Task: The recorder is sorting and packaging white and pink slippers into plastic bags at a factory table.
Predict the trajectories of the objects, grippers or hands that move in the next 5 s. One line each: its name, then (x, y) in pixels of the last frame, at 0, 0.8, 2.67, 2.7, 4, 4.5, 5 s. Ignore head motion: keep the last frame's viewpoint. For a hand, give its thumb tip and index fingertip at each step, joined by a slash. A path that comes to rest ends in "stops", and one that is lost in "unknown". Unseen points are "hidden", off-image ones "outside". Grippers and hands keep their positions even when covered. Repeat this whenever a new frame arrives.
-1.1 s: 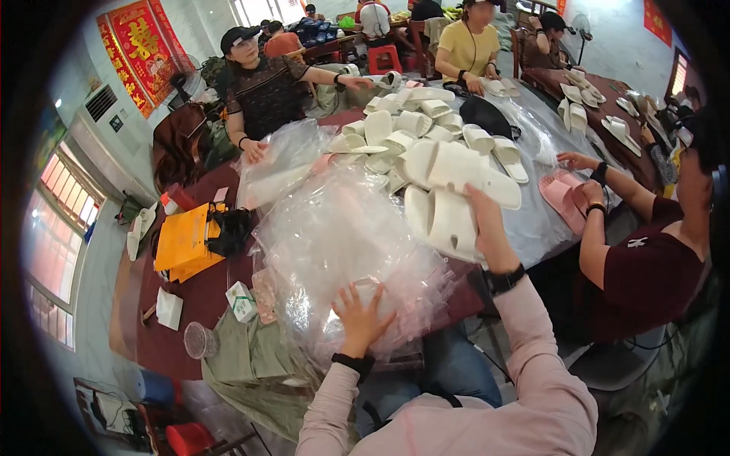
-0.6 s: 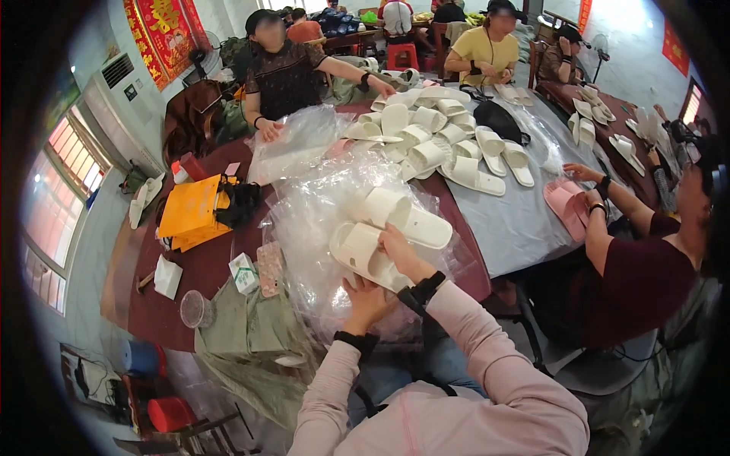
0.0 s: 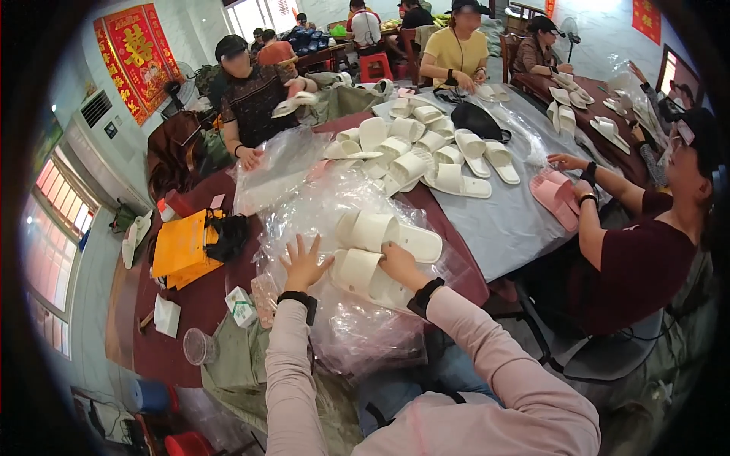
pair of white slippers: (382, 258) (380, 258) (367, 260) (375, 260) (465, 337) (445, 338) (445, 336)
phone in pink patterned case: (263, 299) (262, 287) (275, 241) (283, 237) (290, 246) stops
clear plastic bag: (336, 256) (336, 256) (336, 256) (336, 256) (336, 256) (336, 256) (355, 278)
left hand: (333, 259)/(316, 235) (269, 282)/(263, 276) (277, 232)/(274, 230) (282, 233)/(276, 229) (383, 333)/(377, 315) (380, 320)/(380, 307) (393, 324)/(391, 315)
right hand: (379, 259)/(383, 253) (383, 260)/(386, 256) (370, 266)/(373, 262) (374, 265)/(377, 261) (477, 339)/(472, 323) (457, 343)/(451, 327) (459, 339)/(453, 324)

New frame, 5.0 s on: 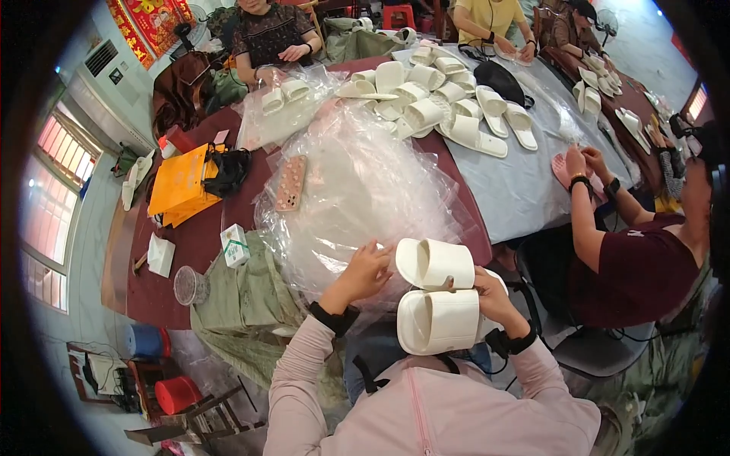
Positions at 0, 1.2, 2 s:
pair of white slippers: (443, 293) (439, 269) (463, 253)
clear plastic bag: (356, 214) (362, 211) (388, 209)
left hand: (390, 273)/(389, 264) (376, 247)/(381, 233) (419, 274)/(438, 247)
right hand: (457, 298)/(452, 281) (452, 278)/(445, 260) (442, 278)/(446, 267)

